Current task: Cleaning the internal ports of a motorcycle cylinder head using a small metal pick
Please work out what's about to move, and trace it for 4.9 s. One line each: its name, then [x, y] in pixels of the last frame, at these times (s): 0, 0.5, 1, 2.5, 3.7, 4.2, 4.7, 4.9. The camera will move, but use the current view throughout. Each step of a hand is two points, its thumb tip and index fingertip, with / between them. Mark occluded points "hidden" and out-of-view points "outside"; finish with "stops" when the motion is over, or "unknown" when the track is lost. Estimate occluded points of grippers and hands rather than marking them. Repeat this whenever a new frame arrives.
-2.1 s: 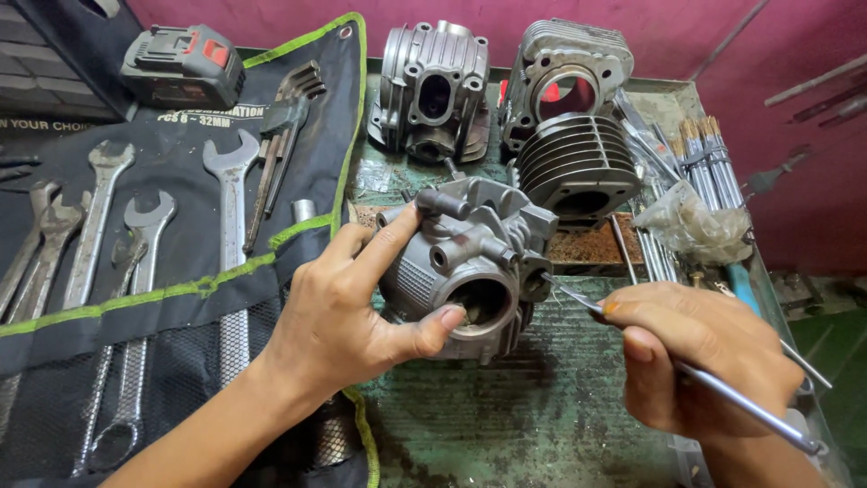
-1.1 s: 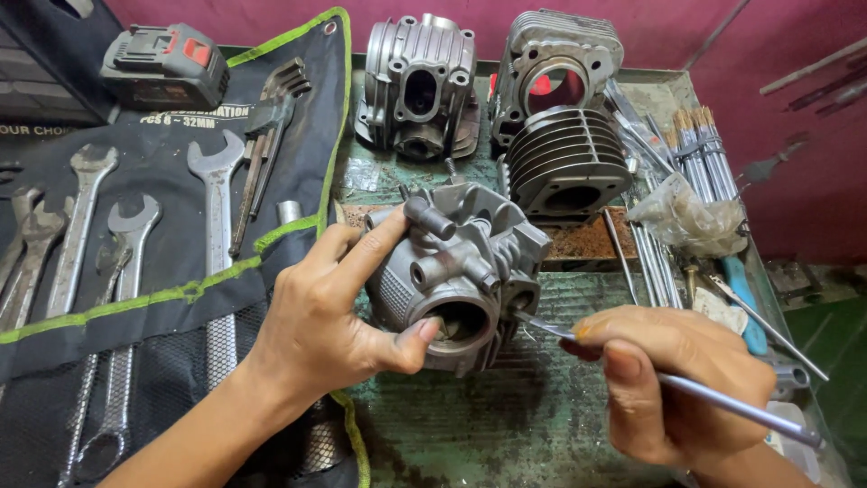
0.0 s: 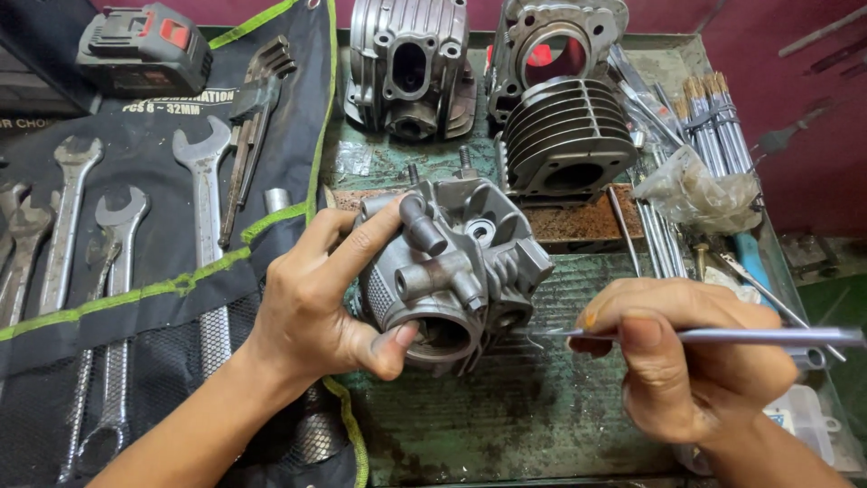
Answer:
gray motorcycle cylinder head with round port: [451, 274] [434, 261] [444, 267] [439, 263] [429, 253] stops
thin silver-handled brush: [694, 335] [643, 376] [686, 328] [649, 387] [673, 355] [652, 360] [656, 351] [577, 330]
left hand: [419, 337]/[395, 208] [393, 299]/[376, 193] [410, 327]/[388, 199] [409, 310]/[377, 197] [401, 283]/[366, 188] stops
right hand: [639, 314]/[604, 314] [596, 346]/[568, 325] [663, 316]/[605, 322] [606, 359]/[567, 338] [639, 335]/[598, 304] [616, 336]/[589, 313] [609, 302]/[609, 314] [525, 314]/[532, 283]

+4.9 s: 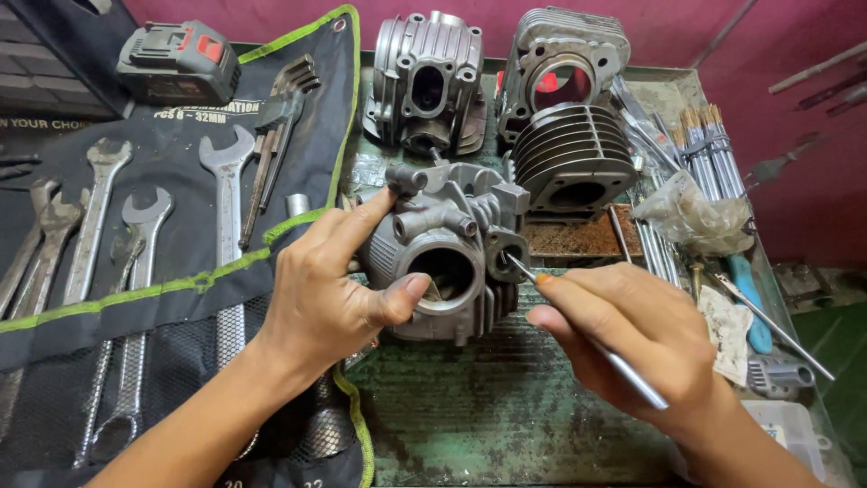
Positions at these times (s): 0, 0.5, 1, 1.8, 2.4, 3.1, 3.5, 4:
thin silver-handled brush: [585, 329] [579, 332] [606, 323] [627, 330] [650, 333] [661, 303] [653, 304] [664, 304]
left hand: [424, 282]/[386, 195] [425, 286]/[389, 197] [437, 307]/[394, 200] [426, 286]/[388, 195] [418, 275]/[382, 189] [431, 292]/[388, 196] [427, 283]/[386, 193] [427, 283]/[387, 190]
right hand: [537, 314]/[544, 285] [538, 321]/[534, 288] [554, 308]/[546, 292] [582, 315]/[569, 297] [613, 320]/[599, 290] [629, 284]/[605, 278] [628, 290]/[599, 274] [648, 296]/[615, 273]

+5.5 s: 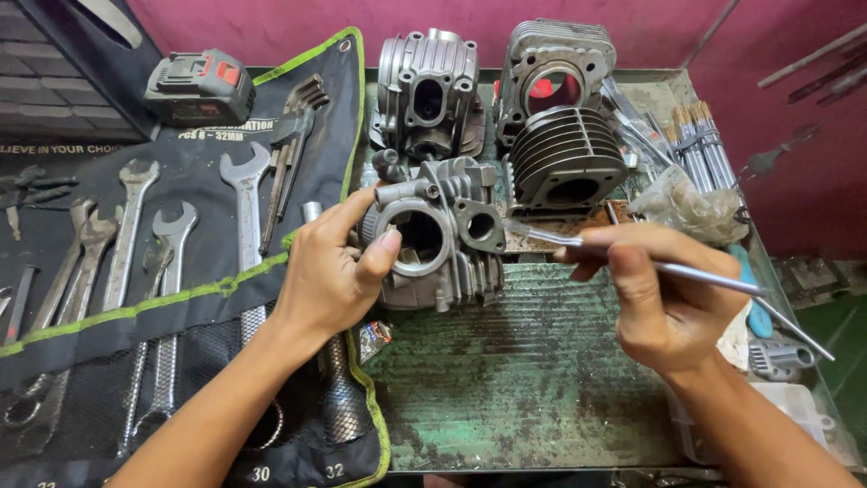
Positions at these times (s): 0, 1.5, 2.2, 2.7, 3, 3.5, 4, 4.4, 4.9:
thin silver-handled brush: [634, 260] [582, 293] [611, 348] [578, 333] [584, 399] [545, 334] [566, 332] [564, 320] [600, 281]
left hand: [392, 235]/[390, 191] [393, 240]/[383, 188] [405, 249]/[383, 189] [408, 247]/[373, 164] [402, 242]/[373, 149] [427, 315]/[352, 132] [422, 321]/[369, 137] [424, 317]/[367, 136] [426, 309]/[364, 135]
right hand: [618, 246]/[591, 240] [570, 294]/[560, 270] [590, 334]/[571, 306] [560, 329]/[545, 301] [555, 402]/[539, 373] [527, 338]/[514, 311] [552, 331]/[533, 308] [542, 315]/[527, 298] [573, 271]/[564, 260]

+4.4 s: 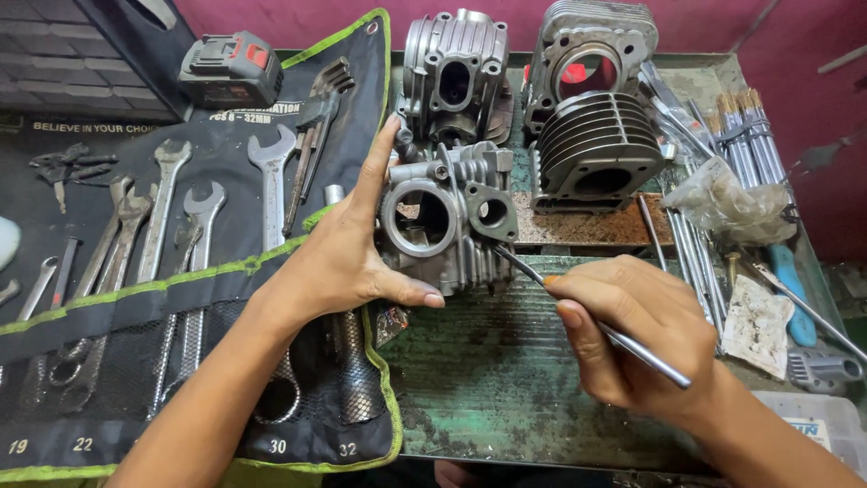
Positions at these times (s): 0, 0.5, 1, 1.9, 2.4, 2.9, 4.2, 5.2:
thin silver-handled brush: [589, 316] [630, 278] [625, 270] [616, 279] [606, 291] [640, 256] [618, 280] [560, 332]
right hand: [566, 309]/[551, 291] [602, 266]/[593, 254] [590, 269]/[581, 249] [570, 261]/[586, 288] [565, 282]/[569, 266] [600, 244]/[608, 243] [570, 261]/[595, 298] [532, 299]/[576, 332]

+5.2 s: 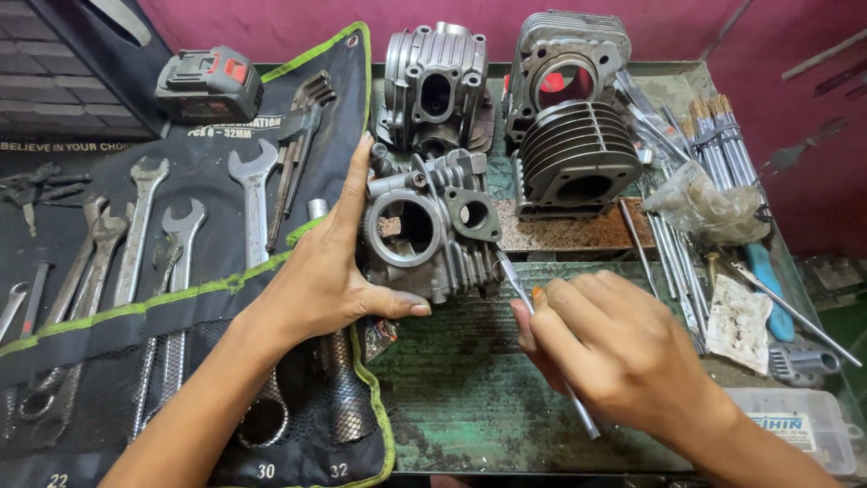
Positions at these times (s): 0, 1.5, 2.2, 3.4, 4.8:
thin silver-handled brush: [547, 342] [605, 302] [607, 300] [600, 316] [625, 323]
left hand: [428, 314]/[362, 138] [420, 323]/[364, 145] [419, 325]/[362, 147] [420, 325]/[364, 146] [417, 287]/[374, 161]
right hand: [519, 309]/[563, 340] [554, 286]/[550, 295] [551, 282]/[557, 295] [545, 308]/[547, 277] [577, 295]/[567, 287]

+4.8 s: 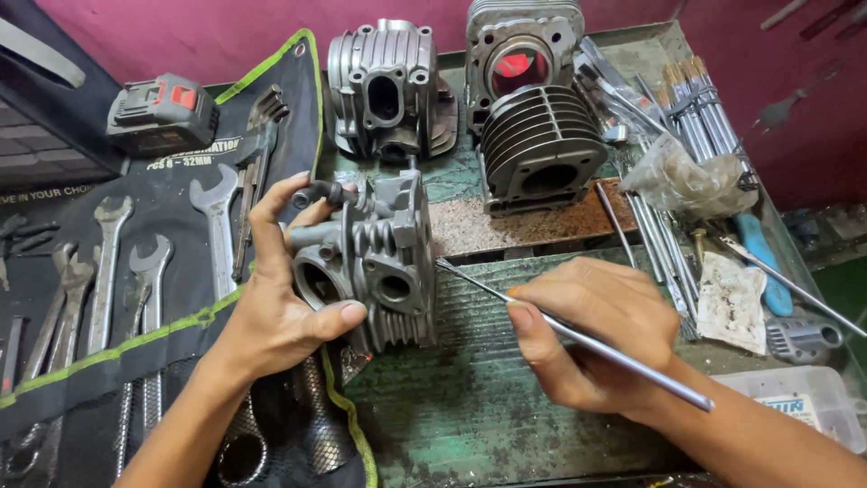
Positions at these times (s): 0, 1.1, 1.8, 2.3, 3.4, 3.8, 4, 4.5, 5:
gray motorcycle cylinder head with round port: [368, 260] [406, 265] [395, 257] [396, 263] [402, 259] [401, 257] [404, 258] [400, 257] [377, 228]
thin silver-handled brush: [574, 333] [630, 333] [569, 344] [582, 342] [516, 340] [519, 332] [529, 324] [527, 326] [541, 282]
left hand: [362, 311]/[308, 181] [397, 380]/[326, 200] [412, 368]/[317, 195] [410, 378]/[316, 212] [439, 373]/[316, 220] [432, 366]/[313, 221] [438, 368]/[321, 227] [418, 354]/[326, 213] [398, 317]/[299, 159]
right hand: [519, 309]/[513, 298] [593, 318]/[599, 281] [533, 338]/[531, 301] [546, 334]/[549, 301] [498, 360]/[473, 318] [498, 338]/[478, 303] [503, 316]/[491, 282] [505, 331]/[491, 288] [522, 277]/[509, 247]

